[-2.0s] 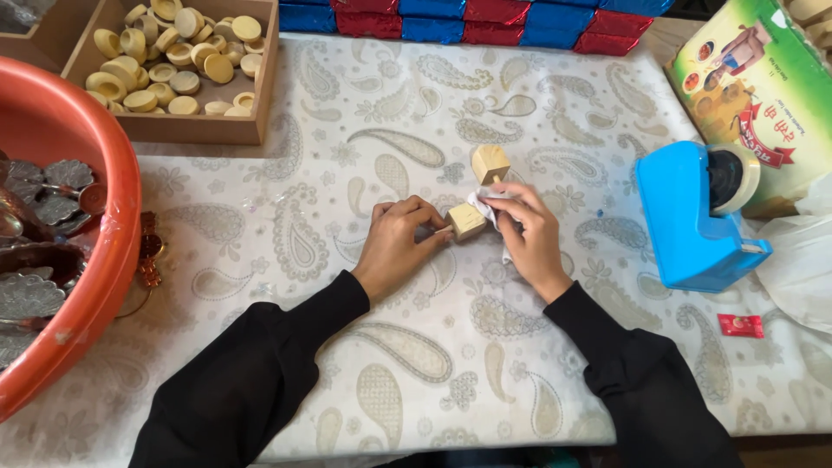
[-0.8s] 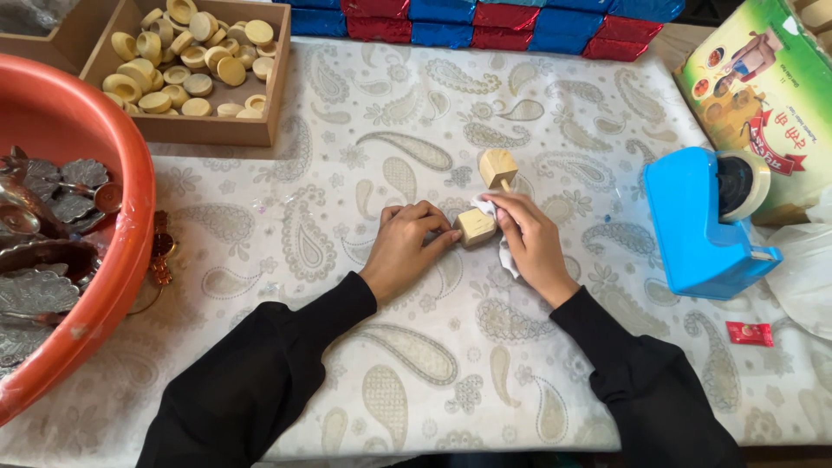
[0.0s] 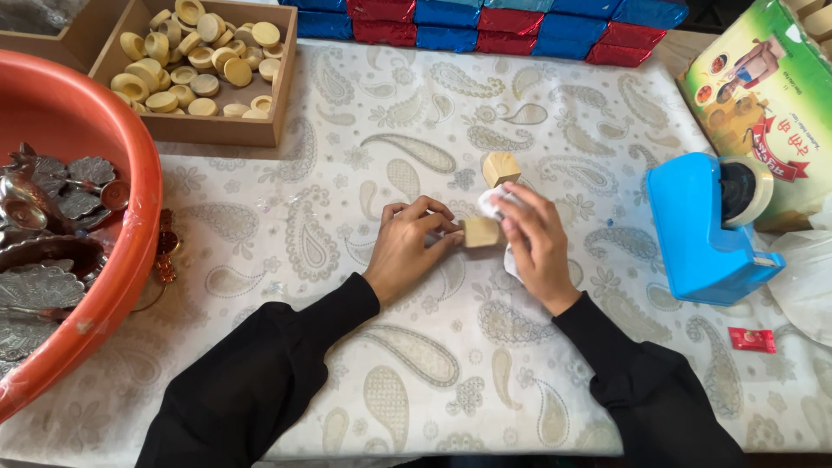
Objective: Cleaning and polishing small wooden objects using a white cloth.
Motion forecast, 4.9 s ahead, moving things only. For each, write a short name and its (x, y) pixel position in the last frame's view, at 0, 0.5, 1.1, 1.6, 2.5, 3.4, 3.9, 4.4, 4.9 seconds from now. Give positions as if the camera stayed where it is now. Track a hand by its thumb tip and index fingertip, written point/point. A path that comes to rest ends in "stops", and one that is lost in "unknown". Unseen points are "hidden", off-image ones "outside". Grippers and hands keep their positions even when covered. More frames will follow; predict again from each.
white cloth: (497, 205) (481, 211) (495, 212) (494, 216) (497, 210) (486, 224) (464, 229) (463, 224) (484, 209)
right hand: (504, 223)/(497, 203) (496, 227)/(486, 209) (502, 218)/(488, 199) (503, 219)/(488, 206) (509, 217)/(496, 201) (494, 219)/(481, 210) (479, 240)/(465, 227) (479, 237)/(470, 215) (501, 223)/(490, 205)

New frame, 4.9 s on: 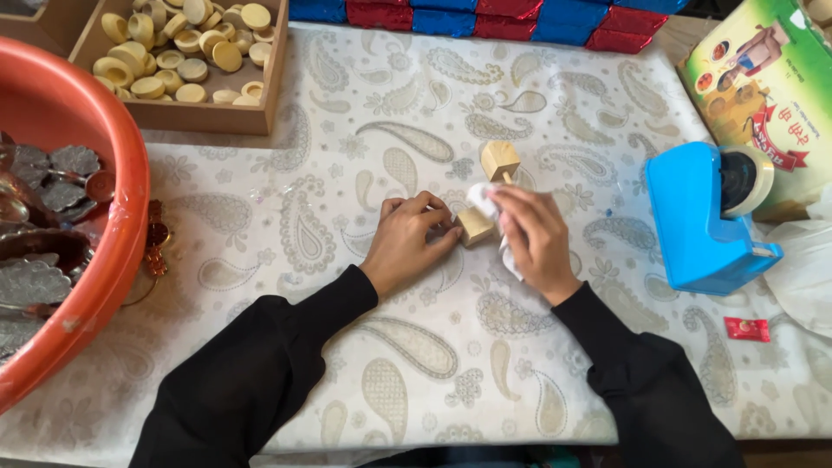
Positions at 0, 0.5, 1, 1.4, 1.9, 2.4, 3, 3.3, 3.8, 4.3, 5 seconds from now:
wooden spinning top: (474, 226) (475, 223) (473, 224) (474, 230) (476, 238) (480, 230) (478, 226) (480, 219) (484, 209) (471, 222) (474, 227)
white cloth: (485, 203) (490, 207) (481, 210) (460, 218) (473, 216) (490, 204) (494, 204) (465, 223) (500, 198) (491, 201) (476, 212)
right hand: (502, 218)/(491, 199) (502, 210)/(494, 192) (498, 218)/(481, 200) (481, 234)/(463, 215) (496, 228)/(480, 205) (506, 215)/(490, 198) (507, 216)/(494, 195) (480, 237)/(460, 210) (512, 212)/(503, 189) (508, 214)/(495, 191) (501, 227)/(487, 200)

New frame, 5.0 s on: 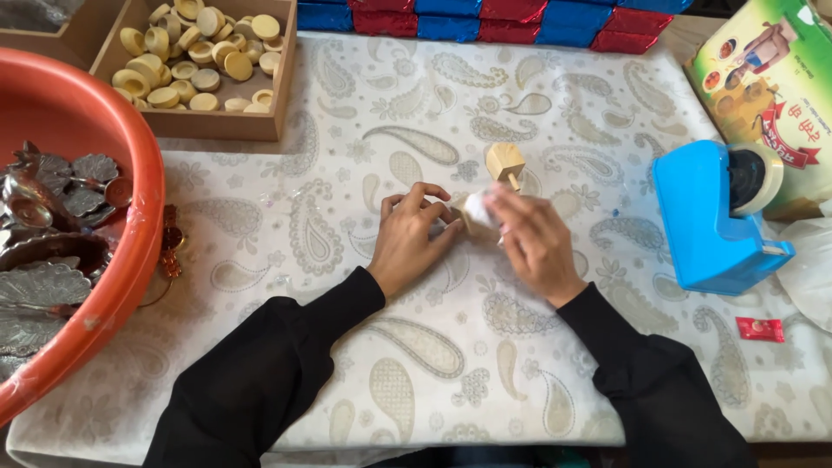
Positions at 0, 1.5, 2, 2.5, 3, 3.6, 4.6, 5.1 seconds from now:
white cloth: (480, 208) (487, 202) (478, 205) (474, 210) (494, 195) (505, 205) (468, 218) (477, 208)
right hand: (505, 222)/(491, 196) (505, 217)/(485, 190) (499, 218)/(477, 194) (497, 223)/(486, 198) (506, 207)/(500, 187) (508, 209)/(504, 183) (465, 242)/(465, 195) (490, 217)/(474, 191)

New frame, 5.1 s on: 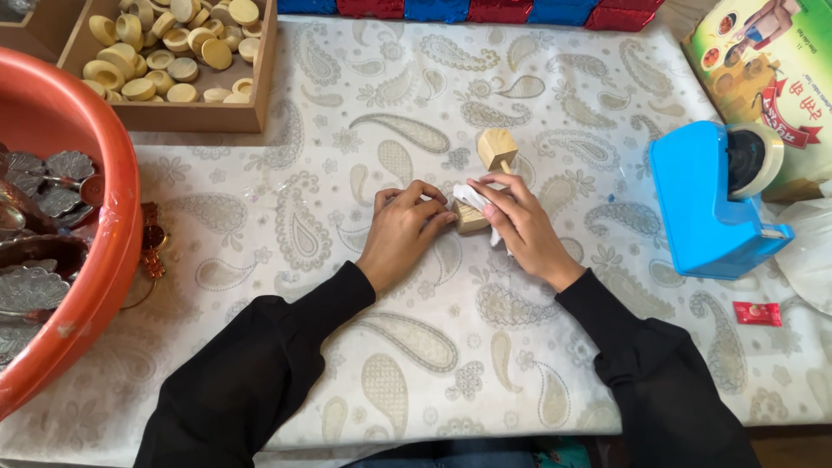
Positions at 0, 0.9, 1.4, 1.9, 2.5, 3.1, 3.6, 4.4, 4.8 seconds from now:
white cloth: (474, 200) (484, 204) (505, 205) (503, 198) (496, 197) (487, 196) (475, 201) (487, 208) (503, 209)
left hand: (449, 218)/(444, 217) (452, 219)/(445, 218) (450, 219)/(444, 215) (452, 219)/(445, 219) (457, 230)/(445, 229) (457, 227)/(447, 227) (459, 232)/(449, 223) (453, 220)/(443, 220) (452, 223)/(447, 222)
right hand: (488, 209)/(472, 183) (480, 219)/(485, 192) (493, 206)/(510, 198) (509, 194)/(501, 177) (498, 197)/(493, 180) (499, 200)/(489, 189) (489, 204)/(476, 192) (475, 227)/(477, 190) (476, 224)/(488, 191)

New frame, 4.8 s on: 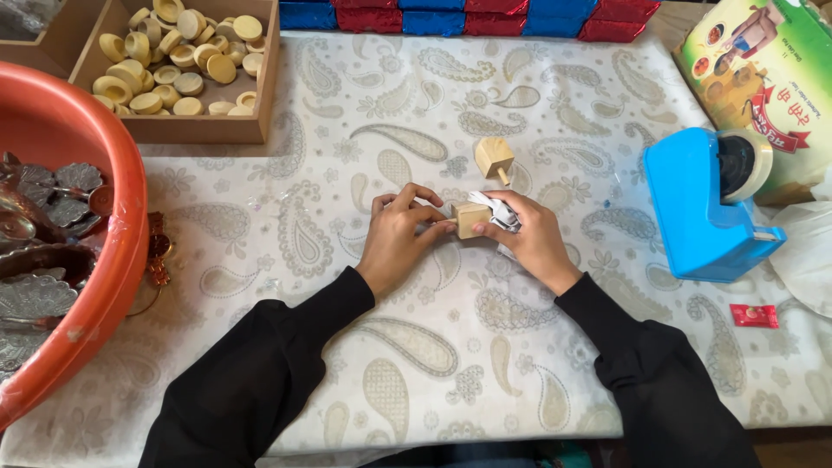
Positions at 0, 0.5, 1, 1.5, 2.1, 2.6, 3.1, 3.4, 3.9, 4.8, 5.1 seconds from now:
white cloth: (499, 212) (509, 216) (483, 211) (461, 213) (471, 225) (503, 189) (464, 213) (478, 222) (496, 218) (479, 205) (497, 212)
right hand: (472, 228)/(484, 195) (476, 225)/(508, 215) (497, 212)/(479, 195) (472, 229)/(462, 197) (469, 246)/(463, 220) (504, 194)/(494, 182) (470, 238)/(456, 211) (473, 236)/(472, 217) (493, 203)/(481, 193) (490, 212)/(476, 192) (488, 208)/(481, 197)

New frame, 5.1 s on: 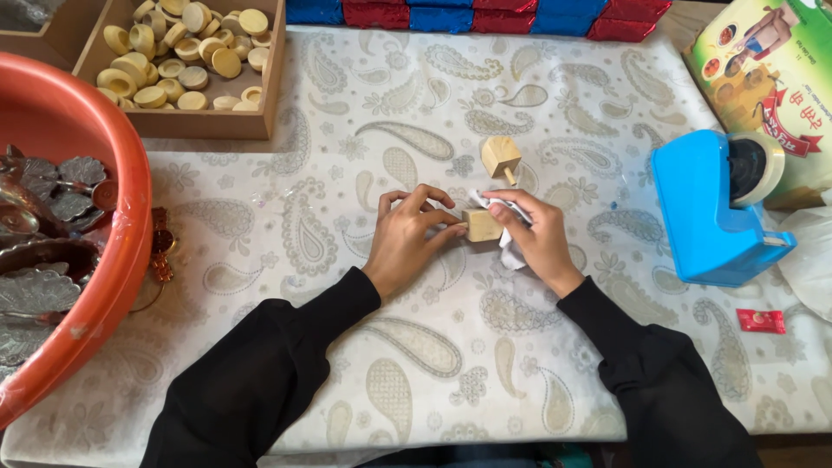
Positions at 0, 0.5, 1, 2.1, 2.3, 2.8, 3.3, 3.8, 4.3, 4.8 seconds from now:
wooden spinning top: (484, 226) (424, 162) (406, 173) stops
wooden spinning top: (501, 156) (501, 156) (458, 213) (468, 219) (480, 213) (486, 227) (477, 231) hidden hidden hidden
white cloth: (503, 212) (512, 201) (508, 230) (493, 226) (514, 214) (488, 210) (468, 210) (463, 212) (461, 208) (461, 216)
left hand: (461, 233)/(455, 227) (413, 182)/(407, 180) (427, 201)/(430, 180) (445, 224)/(454, 199) (456, 234)/(454, 212) (467, 248)/(455, 235) (465, 240)/(452, 233) (456, 236)/(449, 227) stops
right hand: (494, 208)/(487, 197) (503, 197)/(502, 177) (500, 228)/(491, 217) (486, 232)/(483, 218) (506, 217)/(501, 202) (492, 215)/(482, 202) (482, 218)/(467, 204) (476, 230)/(463, 208) (475, 228)/(465, 204) (476, 230)/(468, 203)

